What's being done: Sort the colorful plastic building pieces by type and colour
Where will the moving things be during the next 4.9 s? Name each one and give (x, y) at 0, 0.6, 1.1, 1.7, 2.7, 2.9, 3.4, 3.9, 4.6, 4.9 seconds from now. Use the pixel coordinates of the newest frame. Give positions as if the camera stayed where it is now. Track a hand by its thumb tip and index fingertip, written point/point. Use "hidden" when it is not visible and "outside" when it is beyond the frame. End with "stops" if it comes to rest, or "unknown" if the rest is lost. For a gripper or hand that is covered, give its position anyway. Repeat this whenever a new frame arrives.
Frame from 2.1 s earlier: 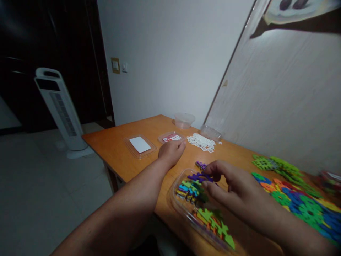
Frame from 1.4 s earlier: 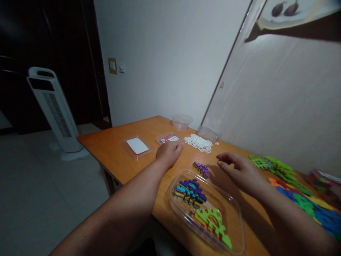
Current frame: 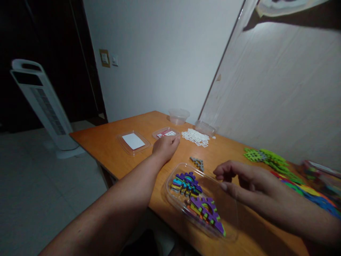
gray triangular piece: (198, 164) (197, 161) (207, 162) (209, 206) stops
yellow triangular piece: hidden hidden (198, 165) (198, 165) (201, 157) (189, 171) (188, 176) stops
left hand: (179, 138)/(176, 145) (179, 138)/(176, 146) (179, 138)/(176, 145) (179, 138)/(176, 146) (179, 138)/(176, 146) (179, 138)/(176, 145) (179, 138)/(175, 147) (174, 137)/(172, 143) (171, 142)/(168, 154) (190, 200)/(181, 190)
right hand: (222, 184)/(217, 182) (197, 165)/(199, 160) (210, 166)/(209, 166) (220, 177)/(220, 184) (202, 163)/(203, 161) (194, 178)/(193, 171) (234, 183)/(231, 184) (236, 186)/(237, 195) (244, 193)/(249, 206) (237, 208)/(244, 221)

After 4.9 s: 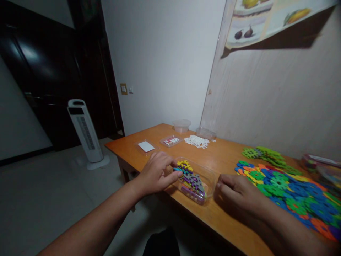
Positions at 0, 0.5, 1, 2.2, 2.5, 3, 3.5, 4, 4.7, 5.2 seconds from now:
clear plastic lid with label: (146, 146) (146, 146) (146, 146) (143, 163) (140, 159) (177, 146) (197, 159) (195, 169) (193, 173) (193, 174)
left hand: (180, 173)/(177, 170) (187, 191)/(184, 185) (182, 184)/(177, 172) (137, 181)/(145, 175) (135, 169)/(139, 165) (159, 145)/(155, 145) (182, 154)/(177, 150) (172, 158)/(173, 166) (172, 157)/(171, 163) (182, 157)/(179, 160)
right hand: (222, 187)/(227, 195) (218, 199)/(223, 207) unknown

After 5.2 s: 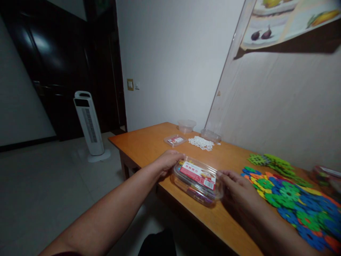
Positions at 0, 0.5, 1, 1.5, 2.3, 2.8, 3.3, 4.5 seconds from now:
clear rectangular plastic container: (197, 186) (198, 188) (197, 188) (198, 188) (195, 186) (189, 179) (186, 179) (185, 180)
clear plastic lid with label: (198, 176) (198, 176) (198, 176) (198, 177) (196, 173) (191, 169) (189, 171) (188, 172)
left hand: (187, 158)/(184, 160) (186, 158)/(183, 160) (186, 158)/(183, 159) (188, 157)/(184, 160) (174, 159)/(177, 161) (174, 167)/(176, 163) (176, 168)/(177, 162) (179, 169)/(179, 162)
right hand: (218, 174)/(215, 177) (220, 172)/(215, 178) (218, 173)/(211, 172) (218, 174)/(211, 172) (205, 179)/(204, 161) (190, 179)/(187, 158) (190, 184)/(184, 165) (188, 185)/(181, 165)

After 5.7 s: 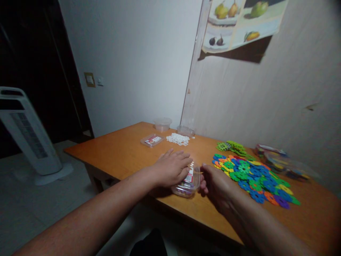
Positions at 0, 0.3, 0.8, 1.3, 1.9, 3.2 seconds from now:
clear rectangular plastic container: (184, 186) (184, 185) (184, 186) (184, 185) (184, 186) (215, 180)
clear plastic lid with label: (188, 174) (188, 173) (187, 175) (186, 175) (186, 175) (215, 168)
left hand: (190, 171)/(194, 164) (189, 171)/(194, 163) (190, 172)/(193, 167) (187, 166)/(189, 164) (187, 171)/(186, 171) (197, 166)/(194, 161)
right hand: (201, 167)/(197, 175) (198, 164)/(199, 178) (195, 167)/(201, 178) (201, 174)/(201, 192) (196, 182)/(200, 199) (241, 181)/(230, 174)

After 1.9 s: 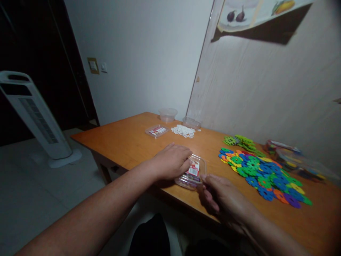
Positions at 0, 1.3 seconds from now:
clear rectangular plastic container: (189, 178) (223, 173)
clear plastic lid with label: (192, 167) (224, 162)
left hand: (193, 163)/(191, 163) (204, 159)/(201, 154)
right hand: (202, 175)/(205, 192) (253, 176)/(239, 168)

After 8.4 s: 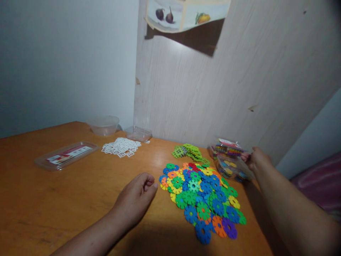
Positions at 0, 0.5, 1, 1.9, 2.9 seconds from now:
left hand: (156, 185)/(153, 188) (156, 186)/(154, 186) (154, 184)/(154, 186) (149, 174)/(147, 179) (127, 144)/(129, 154)

